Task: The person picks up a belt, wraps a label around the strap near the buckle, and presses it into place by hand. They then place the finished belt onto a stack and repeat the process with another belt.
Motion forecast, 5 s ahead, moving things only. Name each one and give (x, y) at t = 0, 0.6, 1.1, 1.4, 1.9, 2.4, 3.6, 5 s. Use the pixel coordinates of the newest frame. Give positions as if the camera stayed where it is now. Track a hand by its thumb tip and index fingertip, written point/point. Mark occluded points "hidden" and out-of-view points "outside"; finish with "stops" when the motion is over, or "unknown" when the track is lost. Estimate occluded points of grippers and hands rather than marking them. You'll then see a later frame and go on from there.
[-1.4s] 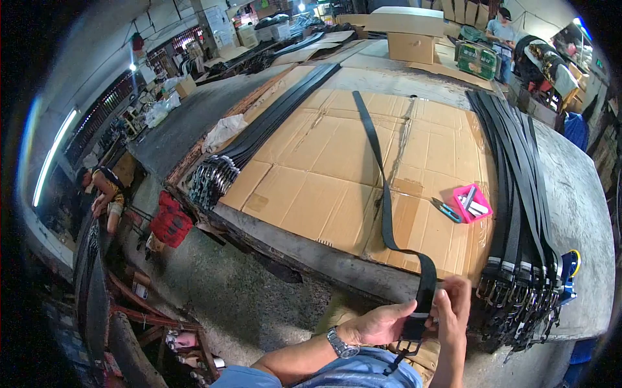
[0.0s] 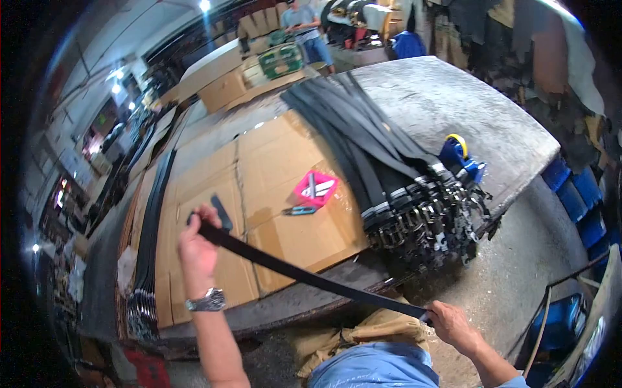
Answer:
black leather belt with metal buckle: (277, 266) (394, 337) (344, 115) (374, 123) hidden hidden hidden hidden
right hand: (430, 315)/(430, 313) (466, 323)/(464, 321) (476, 299)/(473, 295) (429, 173)/(424, 159) (555, 303)/(559, 282) (570, 362)/(565, 349) (388, 322)/(419, 317) (322, 242)/(321, 240)

